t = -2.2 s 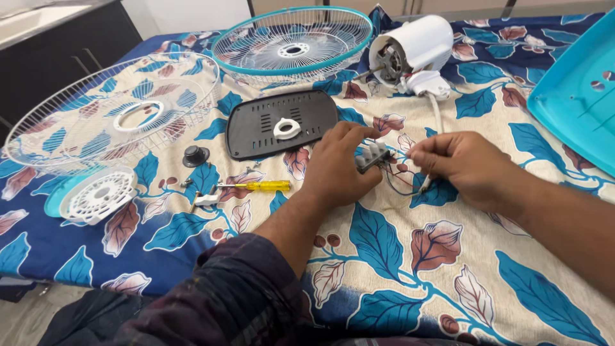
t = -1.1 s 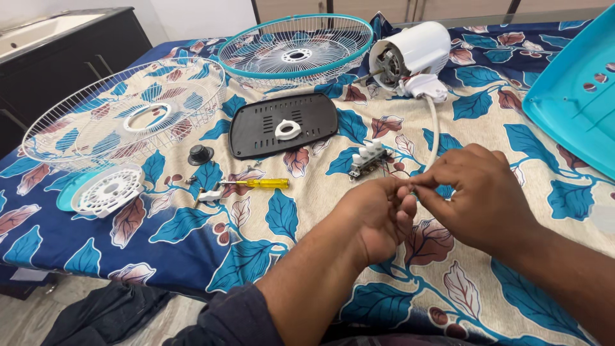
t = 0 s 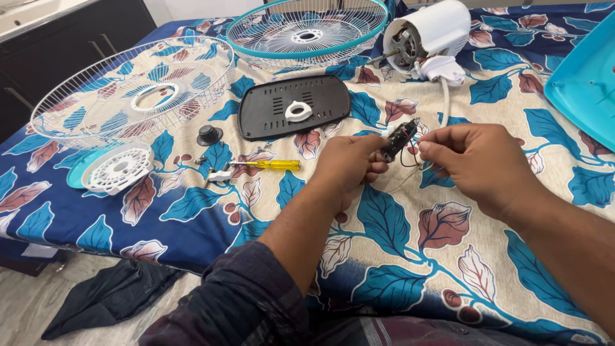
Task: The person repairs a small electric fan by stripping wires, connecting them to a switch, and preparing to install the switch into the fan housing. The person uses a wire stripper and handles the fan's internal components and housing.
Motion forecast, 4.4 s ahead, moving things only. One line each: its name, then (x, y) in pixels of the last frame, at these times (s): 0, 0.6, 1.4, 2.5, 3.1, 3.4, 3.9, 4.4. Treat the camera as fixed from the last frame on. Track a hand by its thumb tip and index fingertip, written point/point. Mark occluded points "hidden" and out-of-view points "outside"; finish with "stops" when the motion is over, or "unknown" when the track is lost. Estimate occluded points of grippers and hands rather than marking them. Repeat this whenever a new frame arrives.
push-button fan switch: (400, 138) (402, 143) (399, 126) (391, 115) (392, 117) (393, 117) (396, 120) (392, 124)
white fan cable with thin wires: (445, 117) (447, 115) (447, 95) (449, 101) stops
left hand: (383, 140)/(384, 152) (388, 143)/(391, 157) (387, 125)/(389, 134) (388, 122)/(380, 120) stops
right hand: (421, 147)/(418, 145) (415, 148)/(419, 146) (410, 129)/(413, 128) (405, 127)/(409, 129) (406, 125)/(411, 126) (406, 125)/(410, 125) (404, 131)/(402, 113) (402, 132)/(400, 116)

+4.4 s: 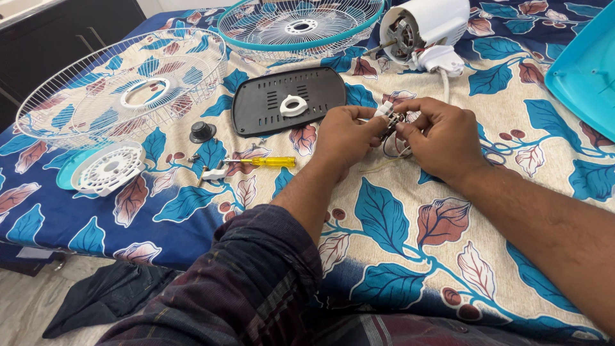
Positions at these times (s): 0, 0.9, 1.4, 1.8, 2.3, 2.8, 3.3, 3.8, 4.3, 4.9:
push-button fan switch: (390, 118) (391, 120) (388, 114) (387, 116) (388, 127) (395, 127) (402, 123) (399, 123) (396, 125) (402, 119)
white fan cable with thin wires: (447, 94) (447, 95) (447, 80) (442, 108) (448, 106) (450, 106) (451, 104) (450, 103) (449, 98) (450, 96)
left hand: (384, 121)/(378, 116) (381, 122)/(382, 125) (379, 118)/(377, 118) (377, 116)/(377, 118) (375, 118)/(372, 111) (395, 123)/(393, 121) (396, 119)/(389, 132) (403, 127)/(395, 126) (393, 112)/(384, 135) (402, 122)/(395, 127)
right hand: (400, 127)/(398, 110) (400, 129)/(404, 122) (408, 111)/(416, 111) (390, 167)/(386, 154) (406, 140)/(402, 141) (410, 138)/(404, 141) (407, 136)/(407, 141) (411, 132)/(407, 138) (409, 138)/(410, 138) (409, 140)/(408, 140)

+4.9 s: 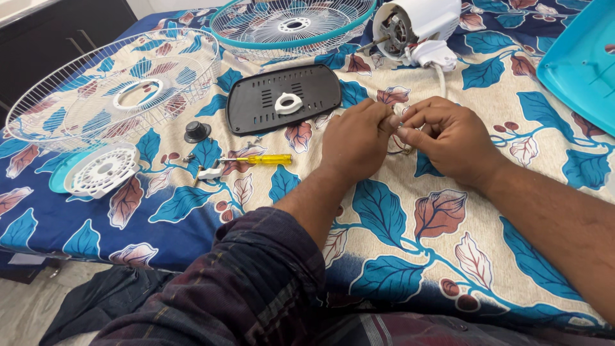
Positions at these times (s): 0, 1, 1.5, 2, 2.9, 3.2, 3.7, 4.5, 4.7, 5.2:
push-button fan switch: (396, 115) (397, 117) (387, 124) (387, 124) (385, 125) (384, 125) (385, 123) (381, 122) stops
left hand: (397, 119)/(389, 124) (398, 125)/(394, 125) (381, 107)/(377, 129) (390, 120)/(393, 116) (396, 124)/(394, 119) (394, 119)/(393, 118) (397, 122)/(396, 117) (395, 120)/(393, 120) (396, 123)/(393, 123) (393, 138)/(365, 115)
right hand: (404, 136)/(403, 136) (407, 134)/(406, 134) (405, 133)/(405, 131) (409, 127)/(407, 126) (407, 131)/(405, 129) (406, 131)/(403, 130) (407, 131)/(403, 130) (406, 129)/(400, 131) (404, 133)/(402, 130) (405, 128)/(408, 123)

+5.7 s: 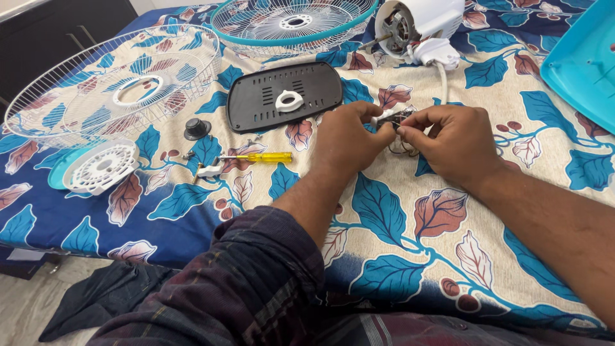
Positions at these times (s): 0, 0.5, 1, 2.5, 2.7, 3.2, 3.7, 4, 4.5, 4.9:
left hand: (390, 127)/(376, 110) (397, 129)/(380, 111) (403, 128)/(381, 110) (408, 137)/(384, 108) (408, 139)/(385, 107) (406, 137)/(384, 109) (405, 137)/(382, 111) (406, 139)/(382, 111) stops

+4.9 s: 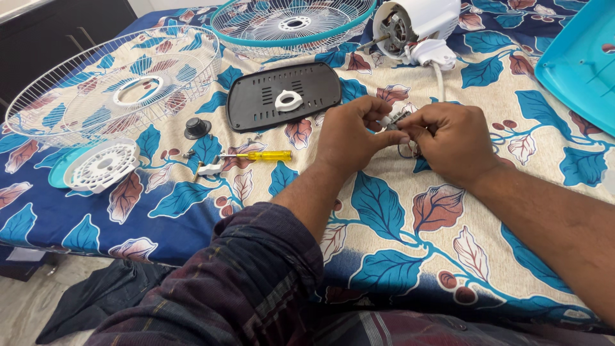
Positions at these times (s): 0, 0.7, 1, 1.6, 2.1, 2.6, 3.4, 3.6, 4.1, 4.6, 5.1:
push-button fan switch: (395, 119) (366, 129) (361, 133) (362, 132) (358, 133) (351, 130) stops
teal plastic fan base: (582, 69) (582, 69) (582, 69) (582, 69) (582, 69) (582, 69) outside outside (602, 59) (562, 66) (606, 66)
white fan cable with thin wires: (441, 97) (439, 125) (448, 93) (441, 99) (453, 115) stops
left hand: (408, 142)/(387, 111) (378, 154)/(356, 118) (380, 164)/(346, 113) (377, 164)/(357, 113) (375, 158)/(358, 110) (362, 154)/(350, 107) (359, 151)/(347, 110) (359, 150)/(346, 110) (359, 151)/(346, 110) (361, 151)/(348, 112) (356, 150)/(348, 108)
right hand: (406, 127)/(405, 121) (432, 104)/(434, 105) (425, 143)/(414, 130) (433, 139)/(423, 137) (456, 121)/(461, 98) (563, 125)/(589, 99) unknown

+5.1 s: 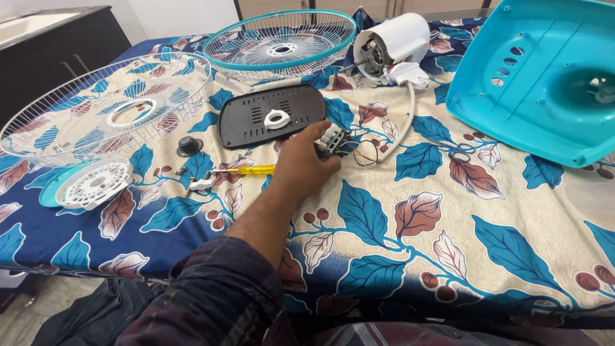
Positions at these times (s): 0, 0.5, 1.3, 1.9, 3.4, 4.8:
push-button fan switch: (332, 140) (331, 135) (335, 139) (334, 157) (334, 157) (341, 157)
teal plastic fan base: (548, 82) (484, 88) (430, 86) (423, 78) (287, 76) (309, 75)
left hand: (338, 162)/(329, 123) (340, 158)/(334, 109) (362, 162)/(335, 123) (341, 126)/(310, 97) (252, 101)/(215, 93) (357, 185)/(346, 133)
right hand: (591, 76)/(567, 65) (559, 77)/(543, 62) (455, 119)/(483, 77) (475, 91)/(482, 65) (365, 169)/(367, 157) (377, 152)/(382, 164)

